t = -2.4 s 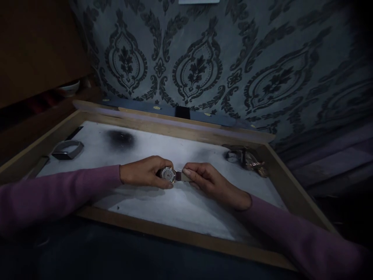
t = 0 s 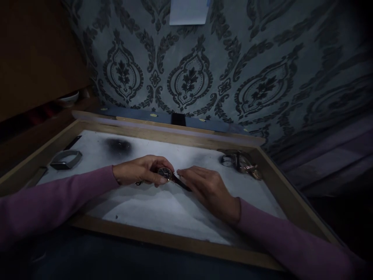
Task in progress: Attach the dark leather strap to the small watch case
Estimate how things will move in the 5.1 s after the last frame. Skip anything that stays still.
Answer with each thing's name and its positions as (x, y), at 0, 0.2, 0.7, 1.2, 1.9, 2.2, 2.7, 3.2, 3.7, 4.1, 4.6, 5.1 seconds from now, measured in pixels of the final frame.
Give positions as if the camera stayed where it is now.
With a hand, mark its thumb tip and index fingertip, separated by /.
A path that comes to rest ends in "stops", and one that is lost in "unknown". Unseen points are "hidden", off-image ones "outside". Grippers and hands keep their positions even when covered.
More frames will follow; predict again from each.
small round watch case: (165, 173) (166, 177) (168, 181) (167, 183) (168, 185) (168, 185) (167, 187) (167, 185) (168, 185) (168, 186) (168, 187) (169, 192)
dark leather strap without buckle: (181, 184) (180, 181) (181, 185) (182, 186) (183, 190) (183, 190) (183, 193) (183, 190) (184, 190) (183, 189) (183, 191) (181, 196)
left hand: (169, 183)/(173, 174) (172, 188)/(174, 174) (174, 195)/(167, 190) (173, 193)/(169, 191) (173, 195)/(166, 193) (173, 196)/(166, 192) (172, 199)/(164, 194) (172, 197)/(165, 193) (173, 197)/(165, 193) (174, 196)/(166, 193) (173, 198)/(165, 194) (171, 199)/(163, 196)
right hand: (183, 177)/(180, 183) (178, 174)/(178, 185) (179, 178)/(181, 191) (181, 182)/(182, 195) (181, 185)/(182, 200) (180, 185)/(185, 202) (179, 187)/(188, 205) (180, 184)/(186, 202) (181, 184)/(186, 203) (182, 186)/(186, 202) (181, 188)/(186, 203) (178, 191)/(192, 210)

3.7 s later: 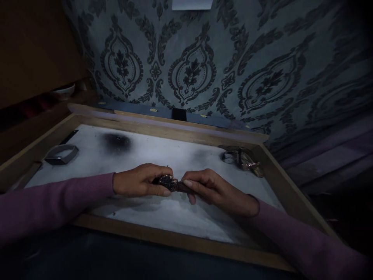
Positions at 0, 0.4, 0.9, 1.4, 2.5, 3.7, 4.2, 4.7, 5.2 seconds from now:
small round watch case: (168, 182) (168, 183) (168, 184) (169, 189) (166, 187) (165, 195) (164, 197) (165, 199) (166, 196)
dark leather strap without buckle: (185, 187) (184, 187) (183, 188) (181, 193) (178, 193) (178, 199) (176, 200) (179, 204) (180, 198)
left hand: (173, 195)/(164, 190) (174, 194)/(166, 190) (174, 195)/(165, 191) (171, 196)/(163, 193) (167, 194)/(161, 192) (168, 204)/(159, 200) (165, 208)/(158, 204) (167, 218)/(160, 210) (168, 214)/(162, 206)
right hand: (182, 181)/(187, 200) (182, 184)/(186, 200) (181, 185)/(186, 201) (179, 189)/(193, 208) (175, 188)/(188, 203) (175, 196)/(191, 209) (177, 199)/(186, 212) (183, 198)/(195, 214) (181, 194)/(187, 208)

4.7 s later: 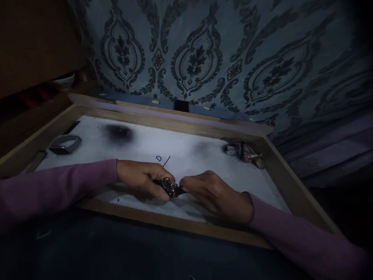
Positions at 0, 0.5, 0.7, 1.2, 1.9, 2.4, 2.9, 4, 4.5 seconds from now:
small round watch case: (168, 186) (170, 182) (170, 180) (169, 178) (169, 174) (169, 174) (170, 174) (170, 183) (169, 177)
dark leather strap without buckle: (181, 191) (183, 185) (183, 184) (182, 181) (182, 177) (182, 178) (183, 178) (180, 186) (181, 182)
left hand: (171, 203)/(163, 196) (172, 199)/(165, 192) (172, 198)/(166, 191) (172, 193)/(164, 187) (173, 189)/(162, 180) (173, 188)/(163, 181) (174, 188)/(163, 182) (168, 194)/(160, 188) (169, 185)/(162, 183)
right hand: (185, 185)/(197, 200) (184, 182)/(189, 195) (185, 181)/(185, 192) (184, 179)/(187, 190) (184, 175)/(186, 184) (183, 174)/(182, 183) (183, 175)/(182, 186) (180, 183)/(191, 196) (177, 176)/(191, 190)

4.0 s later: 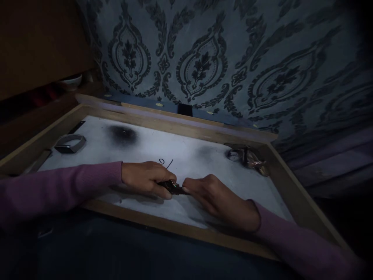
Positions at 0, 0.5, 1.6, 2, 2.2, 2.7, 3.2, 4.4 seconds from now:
small round watch case: (173, 187) (172, 181) (173, 172) (173, 173) (173, 169) (174, 166) (177, 167) (176, 172)
dark leather strap without buckle: (184, 191) (185, 186) (189, 177) (188, 176) (187, 173) (185, 173) (188, 173) (188, 178)
left hand: (172, 199)/(163, 192) (172, 189)/(165, 187) (175, 188)/(178, 175) (179, 179)/(172, 183) (179, 175)/(171, 180) (181, 173)/(172, 179) (185, 168)/(173, 177) (184, 173)/(172, 181)
right hand: (184, 187)/(194, 201) (181, 180)/(194, 196) (186, 169)/(191, 185) (187, 165)/(189, 181) (187, 163)/(194, 179) (189, 174)/(191, 185) (189, 169)/(190, 189) (188, 172)/(190, 195)

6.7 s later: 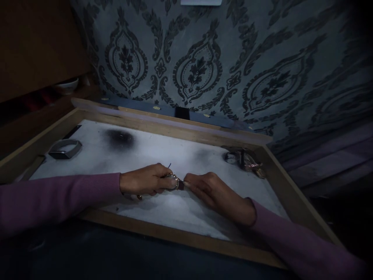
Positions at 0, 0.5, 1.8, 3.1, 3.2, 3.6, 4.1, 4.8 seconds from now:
small round watch case: (173, 181) (171, 178) (172, 177) (171, 181) (172, 180) (172, 177) (172, 175) (174, 172)
dark leather strap without buckle: (182, 185) (182, 183) (183, 180) (183, 185) (183, 184) (183, 181) (185, 178) (187, 175)
dark leather strap with buckle: (140, 195) (139, 192) (140, 191) (138, 192) (138, 192) (138, 190) (138, 184) (139, 187)
left hand: (182, 184)/(170, 189) (182, 181)/(167, 185) (179, 178)/(169, 181) (180, 186)/(170, 189) (181, 183)/(170, 187) (181, 179)/(169, 183) (178, 157)/(167, 179) (174, 145)/(171, 175)
right hand: (184, 184)/(194, 194) (183, 180)/(187, 191) (185, 177)/(196, 192) (187, 184)/(198, 195) (186, 182)/(197, 194) (185, 177)/(195, 192) (186, 174)/(197, 188) (188, 171)/(197, 186)

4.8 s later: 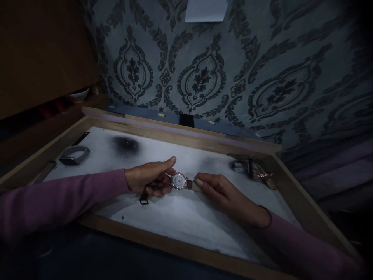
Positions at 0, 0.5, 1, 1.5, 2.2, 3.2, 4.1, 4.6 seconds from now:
small round watch case: (180, 181) (183, 177) (185, 176) (197, 167) (208, 164) (211, 165) stops
dark leather strap without buckle: (193, 185) (197, 182) (200, 180) (213, 171) (223, 165) stops
dark leather strap with buckle: (145, 195) (150, 195) (154, 196) (177, 189) (184, 185) (176, 182) (178, 186) (200, 186)
left hand: (180, 154)/(177, 184) (182, 152)/(177, 178) (193, 174)/(182, 177) (193, 158)/(193, 169) (199, 144)/(199, 160) (177, 163)/(175, 165) (165, 180)/(170, 182) (185, 182)/(191, 183)
right hand: (194, 181)/(204, 196) (197, 177)/(208, 190) (201, 175)/(209, 190) (214, 165)/(218, 180) (224, 158)/(226, 170) (224, 157)/(229, 170) (223, 157)/(229, 171) (226, 156)/(229, 170)

